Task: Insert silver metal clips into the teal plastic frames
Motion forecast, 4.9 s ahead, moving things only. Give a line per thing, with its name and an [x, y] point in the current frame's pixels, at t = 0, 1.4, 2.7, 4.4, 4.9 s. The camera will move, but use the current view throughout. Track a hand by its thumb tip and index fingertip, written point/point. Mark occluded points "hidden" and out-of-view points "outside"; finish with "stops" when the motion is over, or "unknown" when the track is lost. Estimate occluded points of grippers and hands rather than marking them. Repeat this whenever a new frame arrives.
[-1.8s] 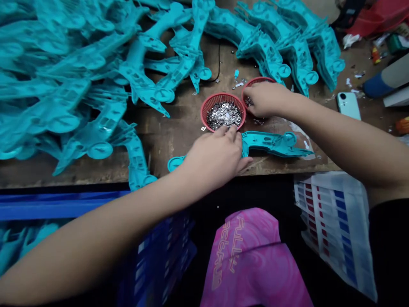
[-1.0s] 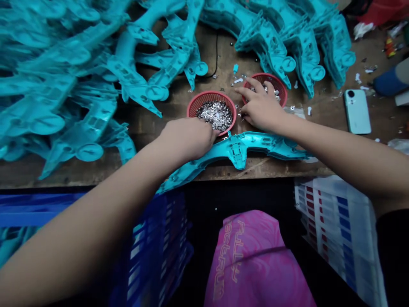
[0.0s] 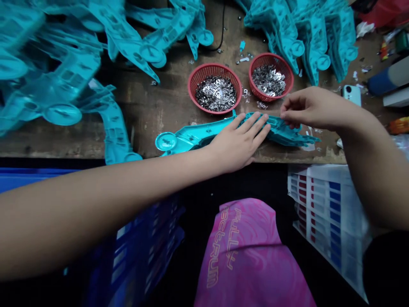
left hand: [250, 156]/[269, 127] [247, 160]/[269, 128] [215, 70]/[206, 68] [250, 140]/[260, 122] [246, 144]/[261, 122]
right hand: [276, 119]/[280, 118] [264, 127]/[274, 122] [276, 99]/[284, 102] [276, 112]/[265, 121] [270, 113]/[265, 120]

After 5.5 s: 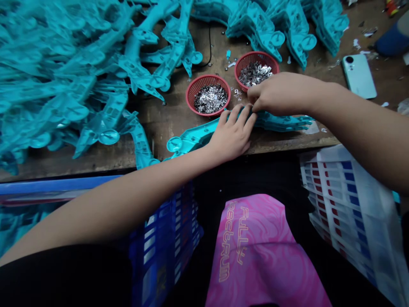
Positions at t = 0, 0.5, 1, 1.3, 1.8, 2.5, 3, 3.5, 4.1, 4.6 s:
thin metal hand tool: hidden hidden [279, 96] [263, 96] [267, 102] [296, 73] [270, 87] [265, 86] [269, 79] [269, 80]
left hand: [245, 140]/[254, 114] [247, 136]/[256, 112] [245, 136]/[250, 117] [244, 134]/[252, 117] [241, 131]/[255, 123] [241, 133]/[254, 125] [244, 133]/[254, 120] [243, 133]/[256, 107] [245, 131]/[253, 107] [247, 133]/[253, 108]
right hand: [263, 107]/[260, 117] [285, 81]/[275, 87] [281, 92]/[295, 92] [279, 100]/[280, 96] [268, 114]/[272, 111] [278, 92]/[289, 83] [260, 110]/[260, 104] [259, 109]/[256, 103] [258, 104]/[257, 100] [263, 103]/[262, 100]

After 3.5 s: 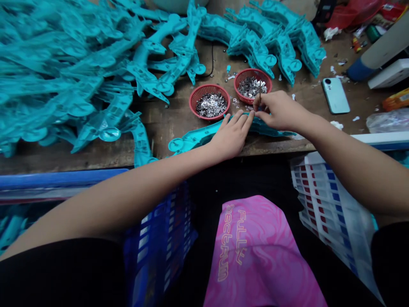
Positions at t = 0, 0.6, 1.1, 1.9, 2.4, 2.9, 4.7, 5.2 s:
stack of teal plastic frames: [231, 128] [231, 128] [231, 128] [231, 128] [230, 134] [231, 138] [394, 240] [403, 247]
thin metal hand tool: [260, 97] [263, 92] [263, 93] hidden hidden hidden [280, 113] [280, 113]
left hand: [240, 136]/[252, 114] [242, 135]/[249, 115] [243, 136]/[249, 115] [211, 136]/[210, 122] [216, 144]/[218, 128] [213, 149]/[220, 138] unknown
right hand: [255, 116]/[252, 111] [254, 111]/[253, 108] [258, 111]/[257, 108] [288, 107]/[283, 101] [236, 130]/[222, 139] [243, 139]/[229, 146] [400, 265]/outside [392, 258]/outside

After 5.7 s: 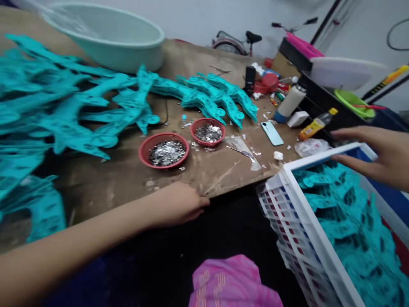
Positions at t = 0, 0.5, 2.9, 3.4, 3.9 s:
stack of teal plastic frames: [195, 98] [205, 107] [383, 293] [388, 292] hidden
left hand: [196, 206]/[201, 207] [199, 199]/[197, 198] unknown
right hand: [338, 161]/[330, 138] [197, 114]/[183, 99] [381, 292]/[388, 279] [368, 278]/[381, 266] unknown

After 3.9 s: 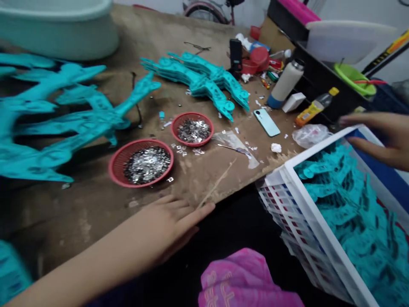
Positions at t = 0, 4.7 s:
stack of teal plastic frames: [198, 83] [394, 282]

